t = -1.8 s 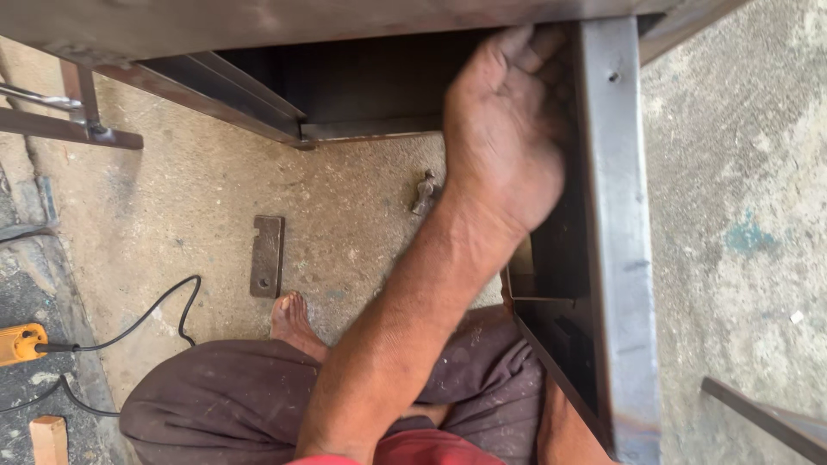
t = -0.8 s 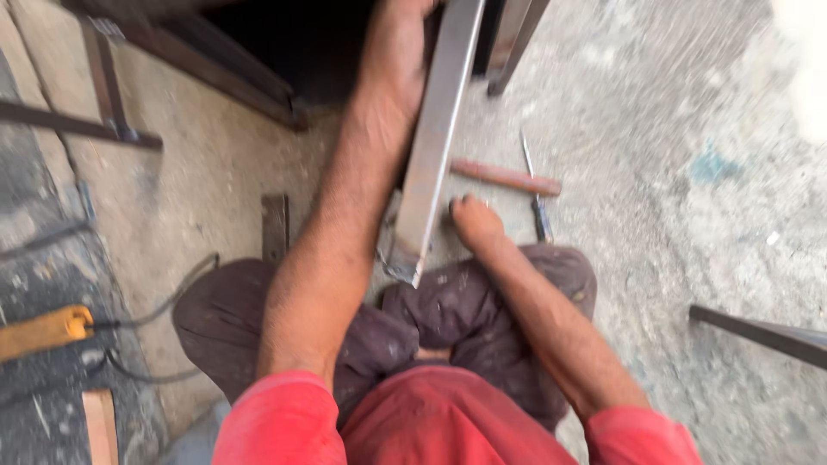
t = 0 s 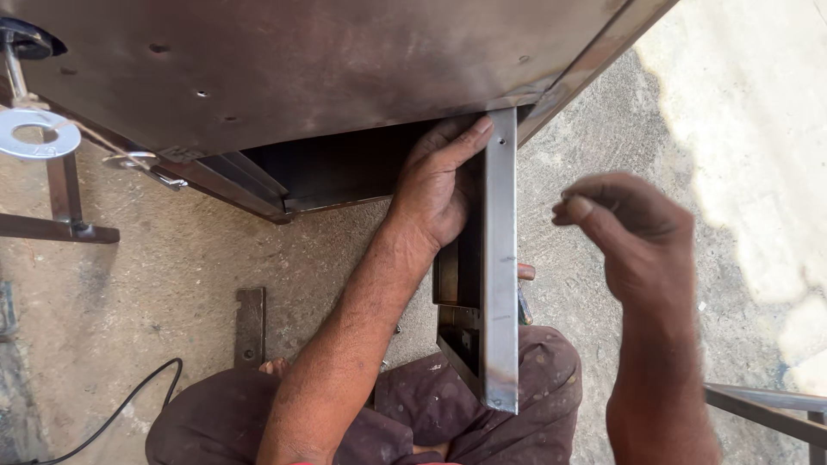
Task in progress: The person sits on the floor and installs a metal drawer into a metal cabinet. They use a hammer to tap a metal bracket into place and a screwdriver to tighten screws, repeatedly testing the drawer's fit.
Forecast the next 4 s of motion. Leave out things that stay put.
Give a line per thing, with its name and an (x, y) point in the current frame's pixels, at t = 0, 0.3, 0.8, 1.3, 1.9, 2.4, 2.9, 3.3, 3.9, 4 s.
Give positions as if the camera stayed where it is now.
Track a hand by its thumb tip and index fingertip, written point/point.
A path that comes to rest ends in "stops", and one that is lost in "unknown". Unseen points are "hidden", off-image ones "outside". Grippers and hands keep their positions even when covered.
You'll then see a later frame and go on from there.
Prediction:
metal cabinet door: (481, 265) (489, 265) (505, 252) (515, 244) (518, 236) (517, 229) (514, 226) (489, 226) (456, 211) (453, 214)
small metal screw: (560, 204) (508, 134) (513, 117) hidden hidden hidden hidden hidden hidden hidden
left hand: (484, 124)/(491, 121) (491, 122)/(499, 116) (505, 109)/(515, 104) (514, 101)/(522, 92) (515, 97)/(525, 88) (517, 89)/(525, 81) (513, 88)/(518, 80) (489, 85)/(503, 78) (454, 81)/(470, 74) (452, 80)/(465, 77)
right hand: (577, 211)/(573, 200) (514, 139)/(517, 121) (525, 122)/(525, 108) (530, 110)/(540, 99) (526, 109)/(553, 109) (537, 106)/(539, 95) (531, 105)/(550, 100) (502, 107)/(513, 86) (469, 93)/(497, 91) (469, 87)/(483, 88)

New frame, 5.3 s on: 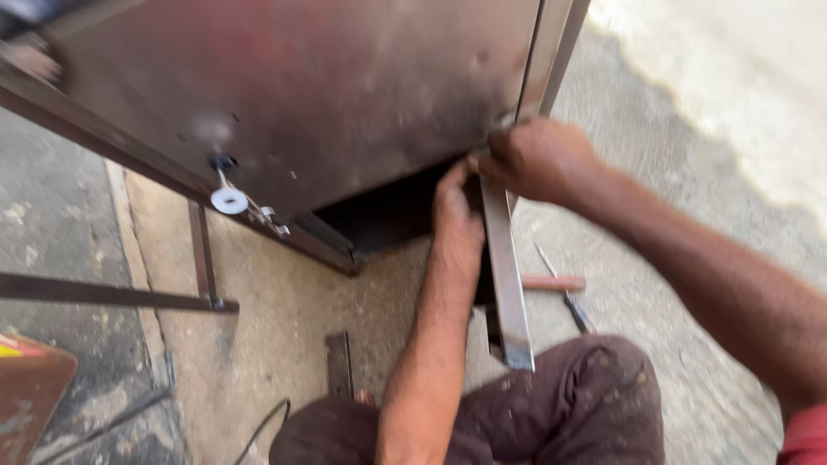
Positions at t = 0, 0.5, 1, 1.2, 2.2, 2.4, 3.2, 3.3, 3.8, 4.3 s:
metal cabinet door: (500, 265) (502, 266) (499, 259) (497, 263) (503, 252) (519, 255) (557, 258) (553, 261) (557, 270) (557, 272)
wooden-handled hammer: (538, 283) (538, 283) (538, 283) (535, 282) (455, 283) stops
black-handled screwdriver: (567, 296) (567, 296) (567, 296) (567, 296) (599, 302) (644, 297) (610, 120) (577, 124) (539, 105) (529, 101)
left hand: (469, 157)/(483, 151) (469, 161)/(486, 152) (469, 159)/(485, 154) (465, 159)/(482, 157) (476, 152)/(488, 150) (484, 151)/(492, 147) (497, 155)/(499, 148) (496, 155)/(499, 150) (503, 157)/(503, 151) (505, 159)/(506, 154)
right hand: (484, 164)/(514, 164) (490, 159)/(501, 160) (556, 247)/(579, 257) (562, 282)/(586, 278) (583, 284)/(586, 285) (637, 308)/(644, 301) (722, 121)/(712, 79) (674, 97)/(669, 56) (619, 57)/(616, 28) (608, 50)/(604, 32)

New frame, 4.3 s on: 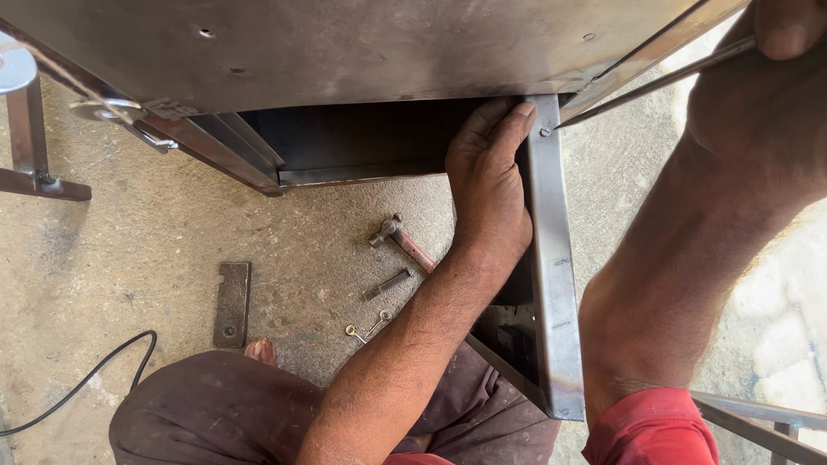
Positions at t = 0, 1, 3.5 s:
metal cabinet door: (536, 269) (543, 269) (510, 271)
black-handled screwdriver: (711, 62) (660, 47) (630, 91)
small metal screw: (545, 132) (545, 133) (526, 137)
right hand: (760, 17)/outside (789, 15)/(761, 22) outside

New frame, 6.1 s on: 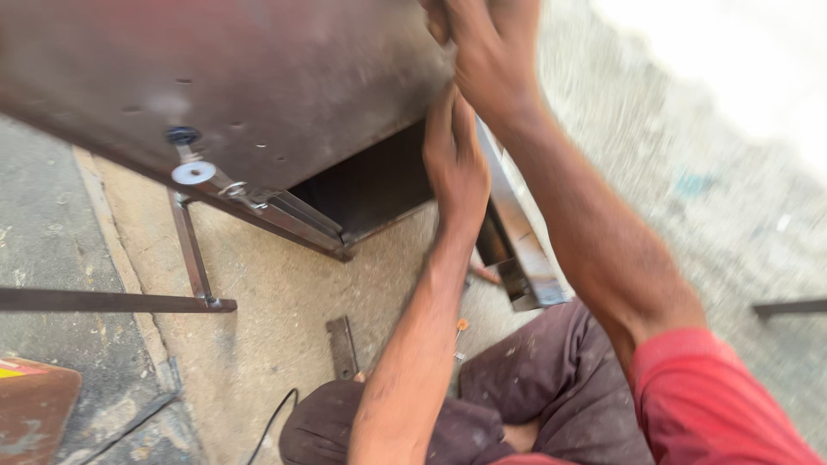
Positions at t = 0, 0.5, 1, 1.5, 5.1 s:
metal cabinet door: (510, 226) (445, 201) (404, 177) (413, 169) hidden
left hand: (463, 109)/(459, 77) (348, 323)/(333, 304) (358, 316)/(331, 300) (350, 237)/(277, 224) unknown
right hand: outside (656, 216)/(658, 204) (637, 304)/(645, 293) (657, 289)/(656, 275) unknown

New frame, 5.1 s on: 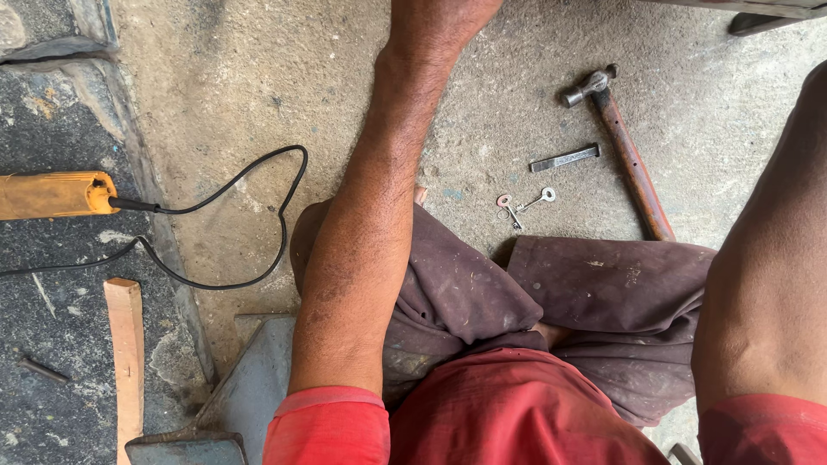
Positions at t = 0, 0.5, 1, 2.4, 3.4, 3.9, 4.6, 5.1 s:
wooden-handled hammer: (625, 152) (625, 152) (625, 152) (625, 152) (554, 144) (521, 169) (522, 157) (519, 132)

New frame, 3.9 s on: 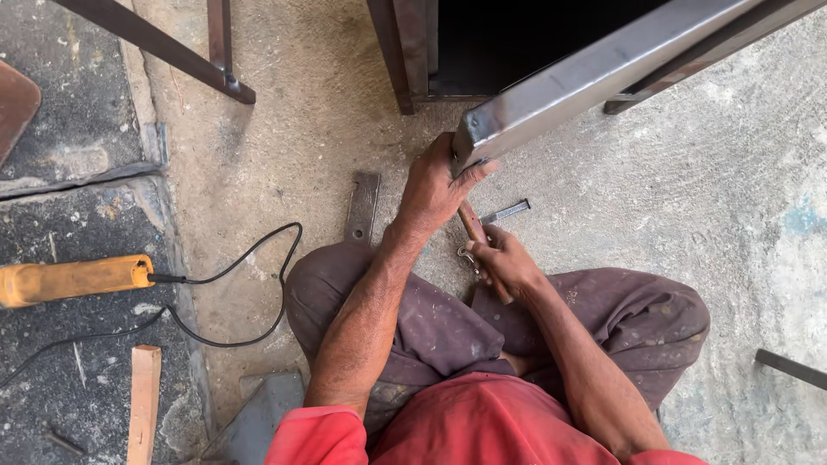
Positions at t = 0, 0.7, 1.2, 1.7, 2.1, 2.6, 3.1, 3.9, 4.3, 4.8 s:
metal cabinet door: (588, 80) (599, 75) (600, 67) (596, 52) (596, 26) (598, 22) (593, 26) (586, 70) (564, 76) (522, 46)
wooden-handled hammer: (473, 229) (474, 220) (464, 200) (535, 256) (534, 260) (535, 261) (536, 260) (533, 267) (532, 263) (525, 260)
left hand: (492, 167)/(471, 145) (487, 168)/(466, 150) (482, 161)/(462, 138) (458, 136)/(462, 137) (462, 94)/(467, 104) (451, 72)/(458, 98) (458, 53)/(473, 65) (451, 60)/(461, 68) (440, 62)/(453, 72) (418, 66)/(428, 73)
right hand: (470, 246)/(474, 235) (474, 247)/(473, 238) (472, 239)/(479, 233) (530, 302)/(536, 299) (534, 306)/(540, 301) (535, 308)/(541, 302) (536, 310)/(543, 305) (531, 318)/(538, 308) (529, 318)/(537, 312) (516, 315)/(523, 314)

